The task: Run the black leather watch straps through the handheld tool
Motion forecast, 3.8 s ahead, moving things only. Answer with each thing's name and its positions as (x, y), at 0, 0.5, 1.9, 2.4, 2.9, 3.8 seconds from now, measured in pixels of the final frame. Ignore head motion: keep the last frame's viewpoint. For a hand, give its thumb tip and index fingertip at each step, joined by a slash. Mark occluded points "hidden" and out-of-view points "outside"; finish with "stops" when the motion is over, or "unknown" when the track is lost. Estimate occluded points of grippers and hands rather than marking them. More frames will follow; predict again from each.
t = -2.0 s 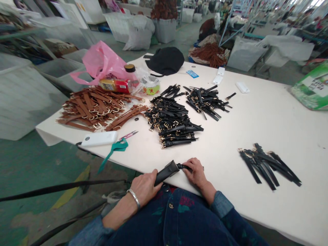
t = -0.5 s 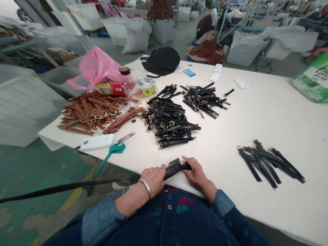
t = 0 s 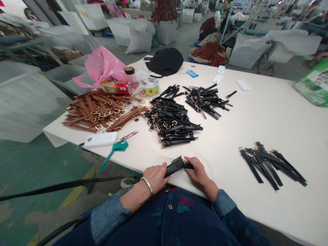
black handheld corded trimmer: (173, 167) (169, 164) (162, 167) stops
black leather strap with buckle: (190, 166) (188, 166) (184, 166) stops
left hand: (168, 175)/(165, 170) (164, 174)/(160, 170) (158, 176)/(154, 174) stops
right hand: (187, 169)/(185, 158) (186, 170)/(184, 160) (180, 170)/(181, 165) (181, 169)/(181, 165) (181, 168)/(182, 165) (183, 171)/(180, 165)

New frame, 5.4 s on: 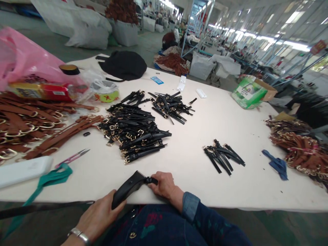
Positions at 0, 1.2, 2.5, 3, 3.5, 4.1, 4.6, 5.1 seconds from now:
black handheld corded trimmer: (128, 188) (124, 205) (136, 188) (135, 190) (138, 187) (133, 190) (138, 185) (143, 178)
black leather strap with buckle: (153, 181) (139, 162) hidden hidden hidden hidden hidden hidden
left hand: (125, 199)/(119, 200) (119, 222)/(112, 217) (131, 202)/(124, 201) (129, 203)/(123, 201) (133, 200)/(128, 197) (128, 203)/(122, 201) (131, 198)/(126, 195) (138, 190)/(132, 186)
right hand: (150, 186)/(152, 182) (139, 165)/(139, 160) (158, 185)/(154, 180) (159, 184)/(155, 180) (160, 185)/(155, 181) (163, 185)/(160, 180) stops

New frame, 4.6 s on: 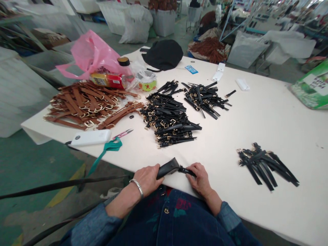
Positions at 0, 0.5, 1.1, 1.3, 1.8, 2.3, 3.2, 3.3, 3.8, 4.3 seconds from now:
black handheld corded trimmer: (168, 168) (172, 163) (172, 167) (167, 173) (167, 170) (164, 168) (175, 175) (171, 176) (178, 177) (177, 177)
black leather strap with buckle: (190, 172) (190, 171) (190, 172) (189, 172) (189, 172) (189, 173) (195, 176) stops
left hand: (162, 177)/(158, 173) (167, 172)/(163, 168) (167, 177)/(163, 172) (163, 182)/(158, 178) (162, 180)/(159, 175) (159, 178)/(155, 173) (171, 184)/(166, 179) (167, 185)/(162, 180) (173, 187)/(169, 181) (171, 187)/(167, 181)

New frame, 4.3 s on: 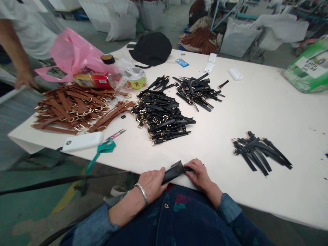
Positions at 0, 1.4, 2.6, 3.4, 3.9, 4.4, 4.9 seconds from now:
black handheld corded trimmer: (172, 172) (164, 174) (162, 170) (166, 173) (169, 168) (168, 171) (165, 173)
left hand: (167, 182)/(163, 177) (159, 184)/(155, 180) (158, 180)/(153, 176) (160, 182)/(156, 178) (163, 177)/(159, 173) (162, 180)/(158, 175) (160, 182)/(155, 178)
right hand: (187, 172)/(185, 166) (187, 173)/(184, 167) (179, 171)/(177, 165) (182, 170)/(178, 165) (183, 169)/(179, 165) (183, 170)/(179, 165) (185, 170)/(182, 166)

